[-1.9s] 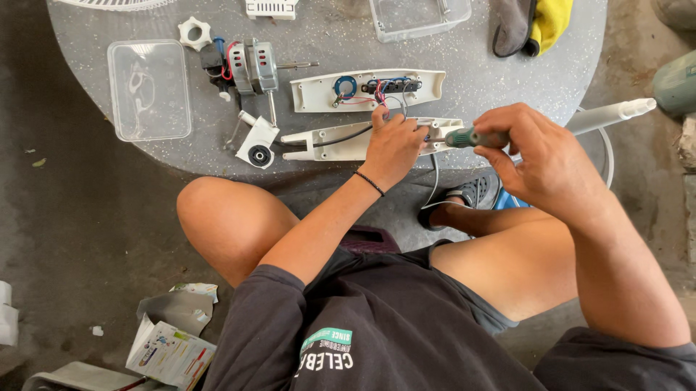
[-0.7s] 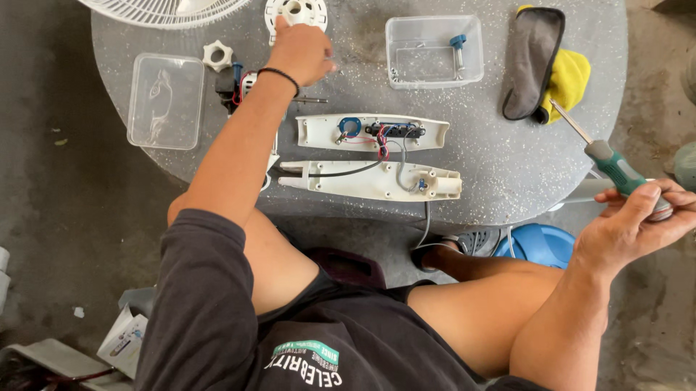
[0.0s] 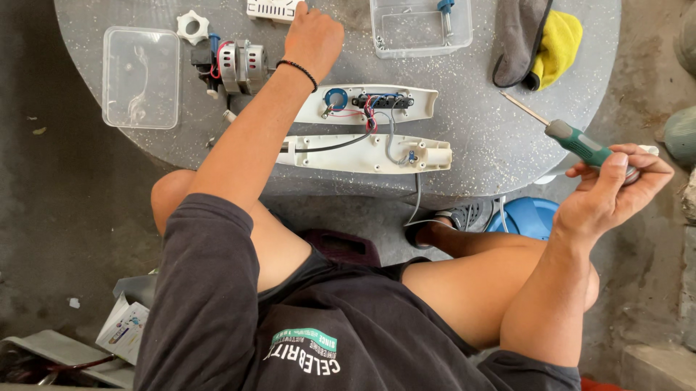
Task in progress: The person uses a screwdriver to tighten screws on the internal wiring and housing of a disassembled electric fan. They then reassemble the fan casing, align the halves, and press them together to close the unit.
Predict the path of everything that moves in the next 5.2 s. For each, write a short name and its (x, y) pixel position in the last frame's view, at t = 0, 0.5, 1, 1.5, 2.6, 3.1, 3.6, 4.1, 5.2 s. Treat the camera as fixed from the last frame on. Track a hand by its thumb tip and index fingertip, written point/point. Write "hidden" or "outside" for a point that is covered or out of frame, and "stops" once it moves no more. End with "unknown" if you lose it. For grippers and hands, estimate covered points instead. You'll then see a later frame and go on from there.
green-handled screwdriver: (565, 135) (565, 140) (559, 149) (476, 171) (461, 171) (459, 165) (460, 164) (480, 157) (505, 160)
small metal screw: hidden hidden hidden (389, 137) (383, 135) (379, 136) (381, 138) (391, 142) (429, 165)
left hand: (325, 38)/(325, 47) (326, 34)/(326, 42) (355, 33)/(351, 31) (376, 139)/(381, 130) (371, 133)/(378, 130) (367, 137)/(374, 132) (373, 138)/(376, 134) (382, 149)/(387, 133) (404, 190)/(404, 169)
right hand: (621, 159)/(629, 164) (619, 161)/(631, 166) (618, 173)/(619, 170) (527, 195)/(532, 183) (498, 196)/(512, 192) (501, 199)/(510, 167) (492, 189)/(509, 176) (539, 168)/(535, 158) (551, 151)/(549, 152)

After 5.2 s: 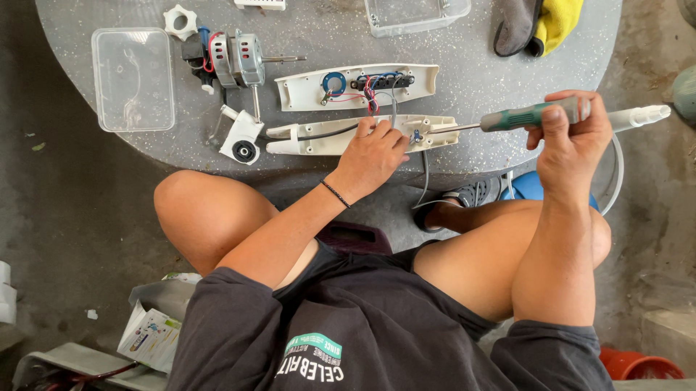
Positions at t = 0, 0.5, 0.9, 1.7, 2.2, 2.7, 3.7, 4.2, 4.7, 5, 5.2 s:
green-handled screwdriver: (507, 119) (485, 120) (480, 116) (424, 102) (427, 103) (430, 108) (436, 105) stops
small metal screw: (428, 133) (418, 131) (414, 132) (399, 135) hidden hidden hidden hidden hidden hidden hidden
left hand: (405, 161)/(404, 139) (396, 153)/(402, 138) stops
right hand: (553, 105)/(551, 108) (507, 113)/(523, 106) (492, 109)/(513, 101) (419, 86)/(416, 68) (446, 92)/(422, 73) (426, 93)/(451, 72) (455, 104)/(438, 84) (455, 106)/(447, 75) (448, 91)/(473, 65) (449, 104)/(438, 90) (454, 110)/(452, 86)

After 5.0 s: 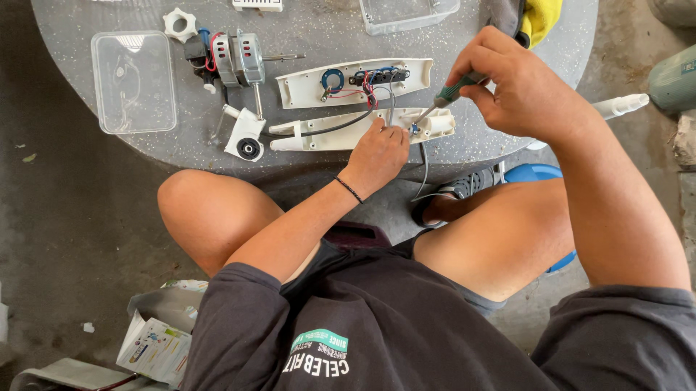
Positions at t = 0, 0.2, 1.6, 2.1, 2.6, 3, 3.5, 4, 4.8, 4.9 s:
green-handled screwdriver: (448, 93) (450, 95) (495, 58) (487, 81) (494, 72) stops
white front casing half with blue button panel: (356, 83) (356, 83) (356, 83) (356, 83) (356, 83) (356, 83) (356, 83) (369, 79) (378, 56) (384, 55)
white rear casing half with power cord: (357, 129) (356, 129) (356, 132) (374, 128) (374, 128) (368, 129) (377, 127) (384, 125) (382, 116) (382, 114)
white fan neck joint with black ring: (246, 135) (246, 135) (246, 135) (246, 135) (244, 128) (243, 123) (242, 116) (232, 133) stops
left hand: (399, 144)/(400, 134) (398, 145)/(400, 134) (403, 149)/(404, 136) (333, 82)/(332, 62) (283, 138)/(280, 109) (269, 155)/(273, 126) (267, 146)/(260, 113) (295, 110)/(298, 80) (320, 78)/(324, 69) (317, 80)/(324, 66)
right hand: (459, 93)/(450, 78) (463, 99)/(462, 76) (519, 52)/(540, 33) (501, 100)/(516, 91) (464, 146)/(467, 103) (444, 142)/(445, 92) (441, 143)/(440, 102) (448, 135)/(441, 98) (440, 123)/(446, 72) (437, 121)/(445, 67)

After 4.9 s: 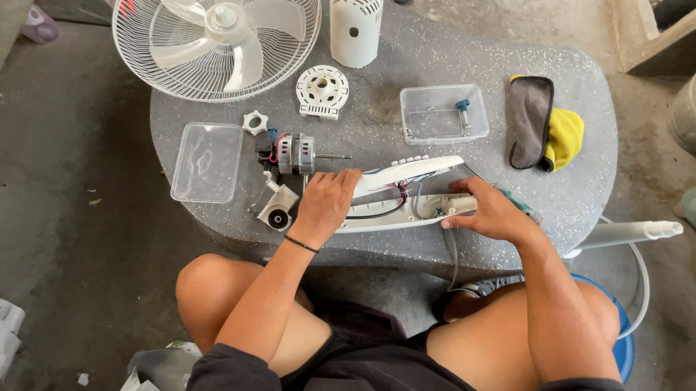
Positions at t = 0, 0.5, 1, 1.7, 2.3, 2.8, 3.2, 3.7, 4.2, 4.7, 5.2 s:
white front casing half with blue button panel: (400, 173) (394, 195) (406, 212) (403, 205) (406, 198) (397, 198) (403, 188) (402, 198) (401, 202) (403, 200) (403, 207)
white rear casing half with power cord: (398, 214) (386, 234) (386, 234) (386, 234) (386, 234) (386, 234) (386, 234) (410, 241) (388, 245) (383, 253) (394, 236)
white fan neck joint with black ring: (278, 206) (278, 206) (278, 206) (280, 211) (267, 204) (262, 206) (287, 217) stops
left hand: (348, 184)/(356, 175) (345, 204)/(350, 195) (351, 207)/(361, 193) (298, 240)/(310, 220) (295, 224)/(298, 219) (294, 225)/(290, 226) (329, 224)/(319, 219) (413, 237)/(399, 232) (391, 235)/(380, 226) (365, 283)/(359, 269) (387, 246)/(377, 248)
right hand: (445, 226)/(453, 185) (457, 205)/(462, 175) (444, 227)/(442, 199) (443, 228)/(440, 206) (442, 222)/(443, 198) (438, 223)/(439, 207) (456, 192)/(460, 214) (458, 210)/(450, 216) (456, 215)/(450, 216) (453, 215)/(445, 214) (443, 225)/(442, 211)

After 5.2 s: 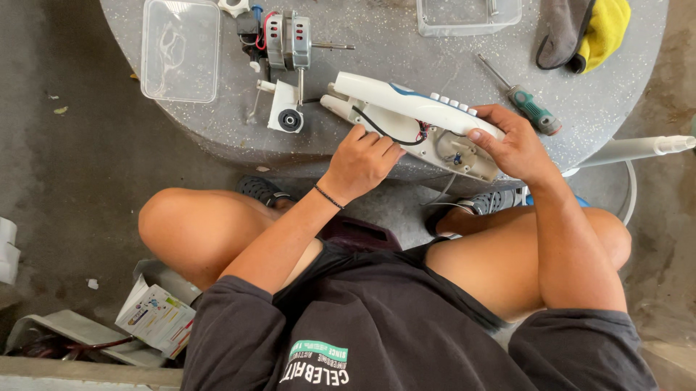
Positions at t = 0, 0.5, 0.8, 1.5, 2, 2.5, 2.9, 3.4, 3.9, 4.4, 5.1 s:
white front casing half with blue button panel: (420, 106) (421, 90) (422, 121) (422, 136) (415, 134) (412, 137) (413, 134) (425, 110) (415, 107) (427, 106) (430, 107)
white rear casing half with power cord: (411, 141) (422, 141) (410, 149) (413, 159) (407, 157) (409, 160) (406, 157) (419, 135) (412, 131) (417, 130) (419, 128)
left hand: (403, 153)/(390, 154) (426, 156)/(430, 107) (373, 163)/(381, 81) (361, 146)/(363, 100) (361, 143)/(367, 103) (365, 159)/(376, 108) (355, 157)/(371, 102) (360, 156)/(362, 104) (362, 150)/(368, 100) (365, 154)/(362, 104) (368, 149)/(361, 99)
right hand: (470, 132)/(469, 115) (482, 117)/(470, 121) (463, 145)/(461, 124) (465, 177)/(474, 136) (460, 171)/(468, 131) (459, 173)/(466, 131) (458, 185)/(472, 126) (480, 145)/(490, 117) (486, 122)/(479, 120) (483, 160)/(498, 101) (481, 154)/(493, 115)

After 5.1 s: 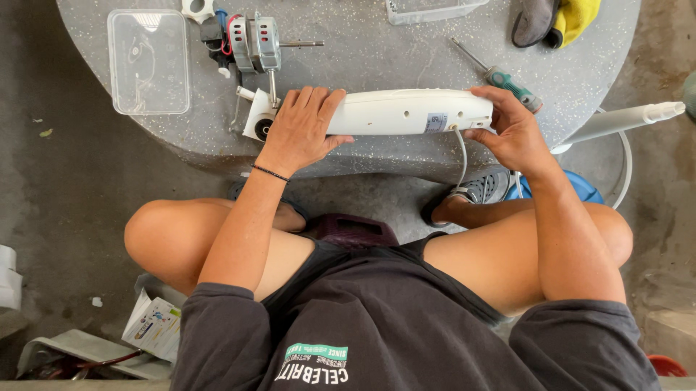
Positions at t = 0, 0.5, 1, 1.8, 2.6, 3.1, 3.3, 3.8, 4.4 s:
white front casing half with blue button panel: (409, 92) (407, 104) (393, 108) (388, 112) (378, 107) (388, 113) (396, 111) (404, 115) (418, 113)
white rear casing half with power cord: (400, 115) (399, 126) (389, 129) (386, 134) (377, 128) (383, 134) (394, 133) (400, 134) (413, 134)
left hand: (351, 142)/(338, 92) (343, 136)/(338, 101) (325, 142)/(325, 91) (320, 129)/(321, 99) (331, 137)/(329, 90) (361, 142)/(372, 94) (368, 143)/(375, 94) (373, 145)/(373, 95) (371, 134)/(364, 95)
right hand: (466, 135)/(473, 94) (459, 143)/(470, 101) (452, 151)/(455, 103) (449, 140)/(449, 100) (425, 139)/(428, 99) (428, 144)/(441, 100) (459, 145)/(471, 99) (456, 145)/(477, 103) (464, 152)/(507, 106)

